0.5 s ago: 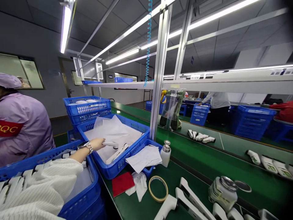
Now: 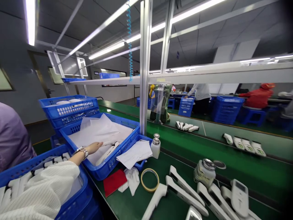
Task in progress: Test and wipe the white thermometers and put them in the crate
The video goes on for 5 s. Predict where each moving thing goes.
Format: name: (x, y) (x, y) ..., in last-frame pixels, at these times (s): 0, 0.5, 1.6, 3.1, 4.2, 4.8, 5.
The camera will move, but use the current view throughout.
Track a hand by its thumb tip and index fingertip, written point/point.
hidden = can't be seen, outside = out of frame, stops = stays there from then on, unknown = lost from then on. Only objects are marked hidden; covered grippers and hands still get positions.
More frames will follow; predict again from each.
white thermometer: (193, 215) (193, 215) outside hidden hidden hidden hidden
white thermometer: (154, 202) (154, 202) outside hidden hidden hidden hidden

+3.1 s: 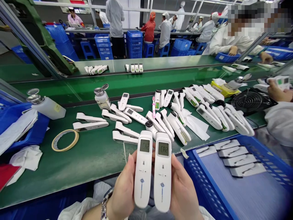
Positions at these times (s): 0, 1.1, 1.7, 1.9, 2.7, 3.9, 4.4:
white thermometer: (163, 172) (155, 170) (164, 165) (164, 166) (161, 166) (165, 167) (165, 167)
white thermometer: (143, 169) (143, 168) (144, 167) (145, 170) (144, 171) (137, 169) (134, 173)
left hand: (132, 152)/(149, 150) (150, 169)/(145, 147) (135, 155)/(139, 142) (139, 156)/(143, 141) (139, 157)/(146, 148) (141, 168)/(138, 149) (136, 164)/(140, 154)
right hand: (169, 153)/(160, 152) (160, 163)/(157, 146) (160, 165)/(162, 146) (158, 165)/(163, 144) (161, 160)/(161, 143) (170, 159)/(162, 152) (169, 161)/(160, 152)

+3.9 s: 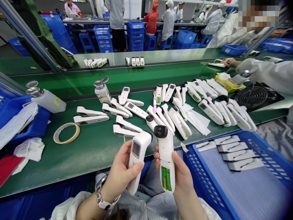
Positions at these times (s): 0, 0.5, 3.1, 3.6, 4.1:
white thermometer: (166, 159) (165, 160) hidden (259, 176) (259, 176)
white thermometer: (137, 162) (135, 165) hidden (255, 172) (255, 172)
white thermometer: (239, 117) (239, 117) (243, 114) (163, 143) (152, 157)
white thermometer: (247, 117) (247, 117) (258, 116) (224, 129) (166, 152)
left hand: (142, 160)/(138, 141) (137, 155)/(140, 146) unknown
right hand: (171, 152)/(163, 145) (169, 153)/(161, 145) (255, 119)/(257, 117) unknown

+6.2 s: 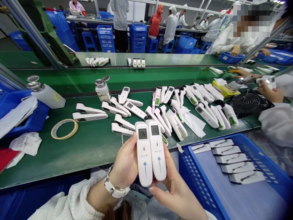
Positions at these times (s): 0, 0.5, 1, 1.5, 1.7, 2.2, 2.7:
white thermometer: (144, 154) (144, 153) (143, 152) (143, 151) (143, 151) (150, 146) (153, 134)
white thermometer: (157, 150) (156, 149) (156, 149) (155, 147) (155, 146) (171, 143) (182, 171)
left hand: (139, 132)/(151, 132) (138, 132)/(148, 130) (137, 132)/(148, 131) (137, 133)/(146, 133) (137, 133)/(146, 132) (141, 129)/(148, 127) (157, 125)/(150, 115)
right hand: (152, 184)/(162, 145) (148, 178)/(161, 143) (149, 180)/(161, 144) (144, 179)/(160, 142) (145, 179)/(160, 142) (144, 167)/(155, 138) (186, 160)/(186, 155)

